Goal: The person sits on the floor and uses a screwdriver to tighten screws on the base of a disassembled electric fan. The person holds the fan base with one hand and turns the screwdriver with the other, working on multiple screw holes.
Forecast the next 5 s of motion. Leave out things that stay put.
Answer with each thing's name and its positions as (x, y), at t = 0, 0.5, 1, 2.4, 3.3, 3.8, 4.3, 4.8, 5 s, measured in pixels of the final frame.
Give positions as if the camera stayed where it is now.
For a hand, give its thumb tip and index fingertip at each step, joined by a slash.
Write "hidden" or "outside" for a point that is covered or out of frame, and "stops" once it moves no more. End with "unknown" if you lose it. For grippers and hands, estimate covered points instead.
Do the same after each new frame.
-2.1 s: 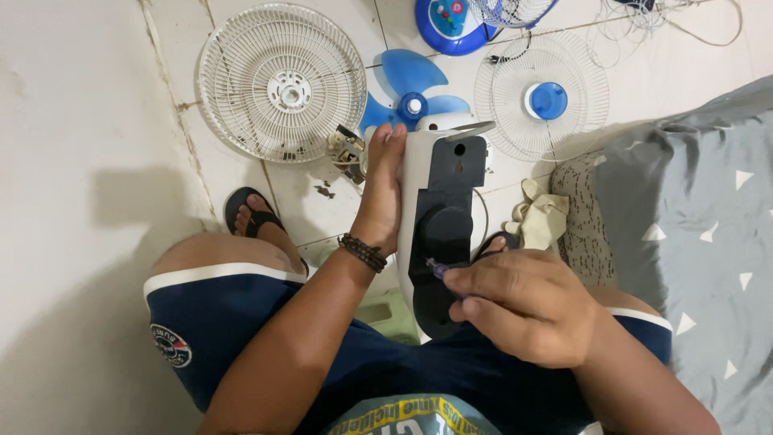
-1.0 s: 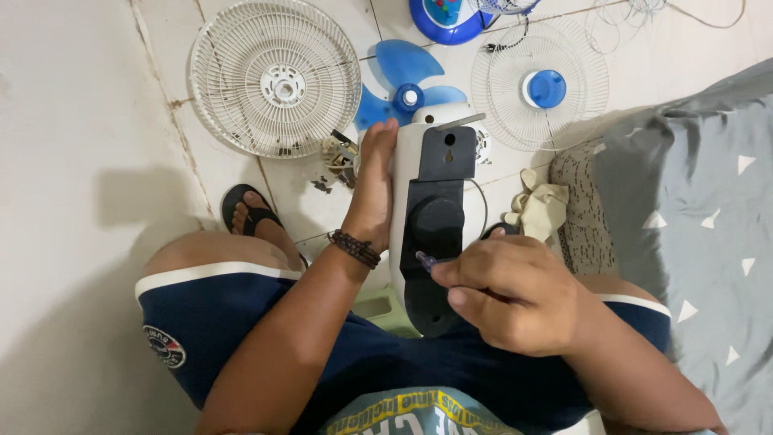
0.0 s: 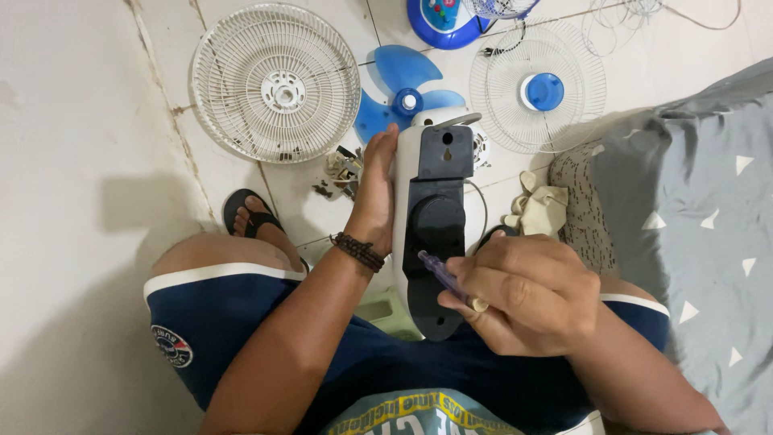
black and white fan base: (434, 226) (429, 208) (433, 209) (437, 231) (435, 228) (435, 228) (434, 231) stops
purple screwdriver: (449, 279) (463, 254) (478, 268) (465, 300) (431, 270) (449, 285) (430, 278) stops
left hand: (389, 128)/(406, 143) (373, 119)/(417, 122) (378, 116)/(429, 120) (395, 124)/(408, 128) (396, 118)/(405, 135) (395, 121)/(407, 133) (395, 121)/(403, 136) (396, 127)/(403, 142) (398, 129)/(407, 129)
right hand: (441, 288)/(464, 270) (439, 260)/(482, 250) (475, 286)/(472, 250) (443, 328)/(483, 293) (453, 301)/(455, 297) (432, 312)/(464, 284) (452, 315)/(441, 304) (451, 310)/(488, 328) (456, 297)/(490, 320)

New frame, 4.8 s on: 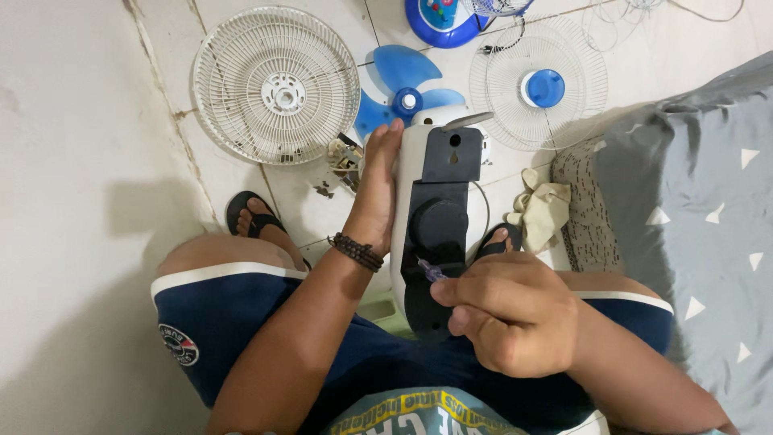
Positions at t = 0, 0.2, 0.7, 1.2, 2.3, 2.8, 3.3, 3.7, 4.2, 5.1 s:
black and white fan base: (435, 227) (436, 230) (437, 229) (441, 230) (404, 214) (400, 198) (396, 218) (407, 197) (392, 207) (411, 196)
purple screwdriver: (436, 275) (437, 272) (438, 274) (446, 278) (504, 168) (437, 192) (424, 186) (415, 187) (421, 180) (546, 218)
left hand: (394, 124)/(402, 138) (396, 125)/(406, 126) (397, 126)/(406, 140) (397, 126)/(397, 125) (354, 117)/(384, 118) (344, 123)/(368, 115) (332, 130)/(354, 124) (342, 117)/(373, 114) (330, 126)/(354, 116) (346, 121)/(397, 120)
right hand: (453, 303)/(490, 319) (457, 290)/(492, 311) (450, 292)/(475, 305) (460, 287)/(475, 298) (486, 175)/(492, 175) (432, 198)/(433, 192) (422, 187)/(423, 184) (418, 195)/(421, 190) (425, 188)/(424, 183) (504, 211)/(506, 203)

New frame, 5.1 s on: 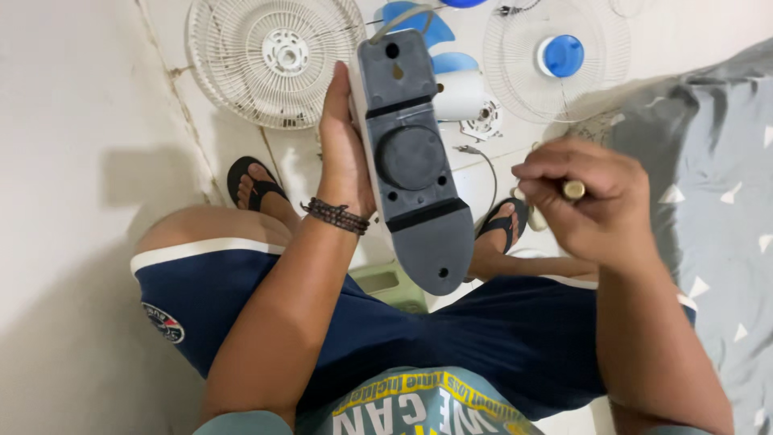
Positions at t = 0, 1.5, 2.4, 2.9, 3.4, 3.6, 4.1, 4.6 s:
black and white fan base: (411, 160) (405, 137) (487, 83) (441, 54) (417, 67) (424, 70) stops
purple screwdriver: (568, 190) (541, 206) (576, 166) (538, 126) (530, 170) (522, 166) (528, 173) (524, 167)
small silver screw: hidden (440, 246) (501, 223) (480, 193) (449, 198) (454, 199) stops
left hand: (335, 65)/(397, 66) (330, 51)/(384, 45) (378, 35)/(411, 18) (461, 98)/outside (424, 114)/outside (429, 112)/outside (429, 117)/(357, 5) (433, 120)/(353, 1)
right hand: (517, 179)/(521, 170) (485, 214)/(492, 196) (528, 189)/(488, 150) (491, 141)/(473, 114) (471, 203)/(471, 113) (464, 199)/(471, 115) (471, 202)/(476, 116) (461, 199)/(474, 115)

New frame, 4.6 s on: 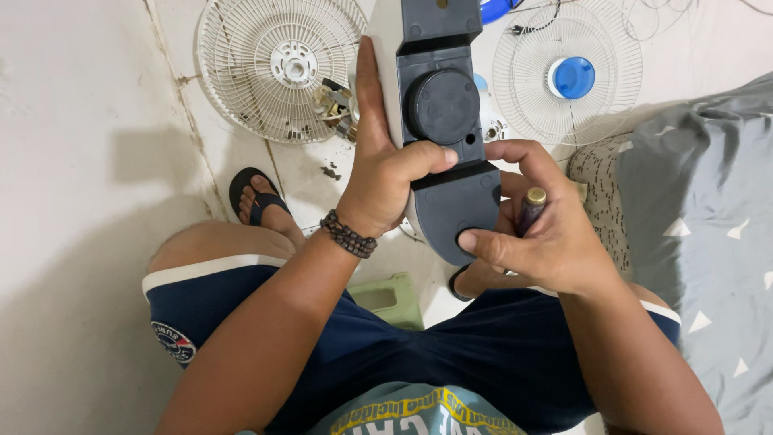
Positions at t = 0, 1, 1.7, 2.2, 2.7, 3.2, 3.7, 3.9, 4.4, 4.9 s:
purple screwdriver: (530, 210) (692, 248) (647, 217) (650, 224) (579, 299) (578, 279) (566, 287) (559, 293) (562, 302) (564, 270)
small silver screw: (462, 236) (460, 229) (474, 246) (472, 248) (467, 254) (469, 246) stops
left hand: (441, 158)/(369, 41) (434, 151)/(376, 46) (451, 155)/(388, 49) (456, 158)/(388, 47) (453, 160)/(389, 53) (452, 158)/(389, 46) (448, 157)/(383, 48) (448, 157)/(381, 50) (448, 154)/(380, 47) (447, 158)/(386, 50)
right hand: (467, 238)/(482, 156) (714, 269)/(663, 251) (703, 232)/(634, 223) (687, 250)/(627, 236) (578, 316)/(611, 288) (597, 264)/(675, 258) (600, 301)/(638, 308) (578, 298)/(615, 316) (589, 304)/(623, 302) (586, 295)/(655, 268)

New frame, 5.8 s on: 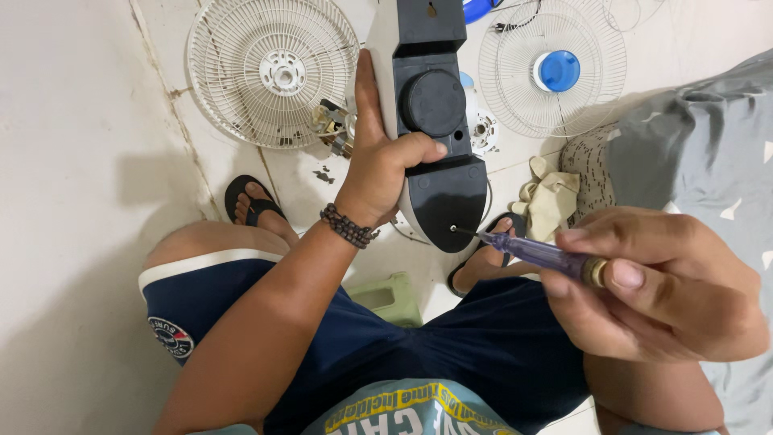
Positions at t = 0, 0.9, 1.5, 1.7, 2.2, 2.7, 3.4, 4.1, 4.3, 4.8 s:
purple screwdriver: (541, 255) (538, 255) (534, 253) (530, 250) (531, 266) (526, 257) (536, 259) (534, 264) (536, 267) (542, 251)
left hand: (431, 150)/(370, 50) (428, 147)/(368, 54) (434, 148)/(371, 55) (431, 150)/(368, 57) (428, 149)/(373, 55) (436, 151)/(374, 59) (435, 156)/(374, 65) (431, 153)/(370, 61) (434, 154)/(371, 60) (434, 150)/(377, 54)
right hand: (553, 268)/(619, 249) (515, 267)/(601, 250) (527, 263)/(618, 253) (516, 261)/(574, 230) (525, 260)/(566, 234) (532, 286)/(559, 235) (531, 240)/(582, 229) (531, 256)/(579, 234) (518, 258)/(577, 245) (559, 256)/(570, 254)

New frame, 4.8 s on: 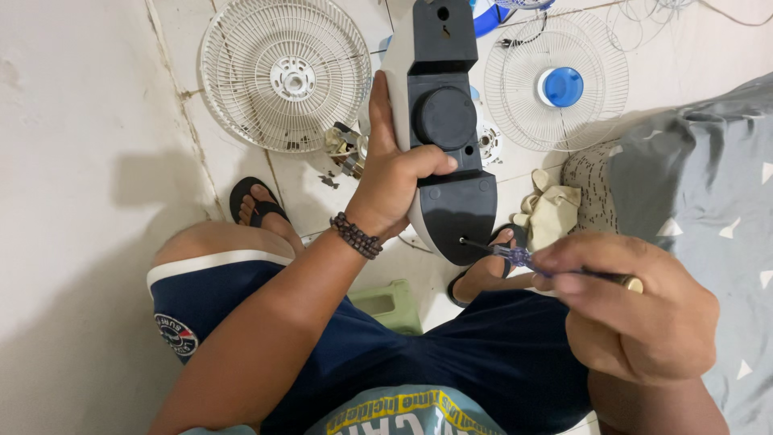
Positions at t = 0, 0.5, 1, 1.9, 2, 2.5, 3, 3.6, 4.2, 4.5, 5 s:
black and white fan base: (438, 123) (452, 137) (437, 123) (440, 124) (440, 123) (446, 128) (446, 129) (451, 139) (451, 140) stops
purple screwdriver: (550, 265) (543, 280) (545, 275) (557, 269) (554, 266) (548, 285) (553, 283) (548, 300) (536, 304) (540, 310) (539, 316)
small silver screw: (461, 240) (467, 251) (461, 239) (464, 240) (462, 240) (461, 245) (459, 247) (459, 256) stops
left hand: (443, 162)/(390, 67) (454, 173)/(401, 73) (443, 162)/(385, 70) (447, 161)/(384, 68) (447, 162)/(387, 70) (452, 166)/(398, 69) (452, 166)/(394, 62) (453, 176)/(405, 71) (451, 180)/(406, 73) stops
right hand: (565, 271)/(578, 269) (522, 300)/(613, 267) (572, 279)/(612, 263) (533, 268)/(593, 224) (538, 268)/(609, 231) (557, 300)/(583, 269) (544, 301)/(631, 283) (559, 308)/(603, 304) (590, 333)/(574, 302) (544, 345)/(596, 314) (588, 333)/(565, 314)

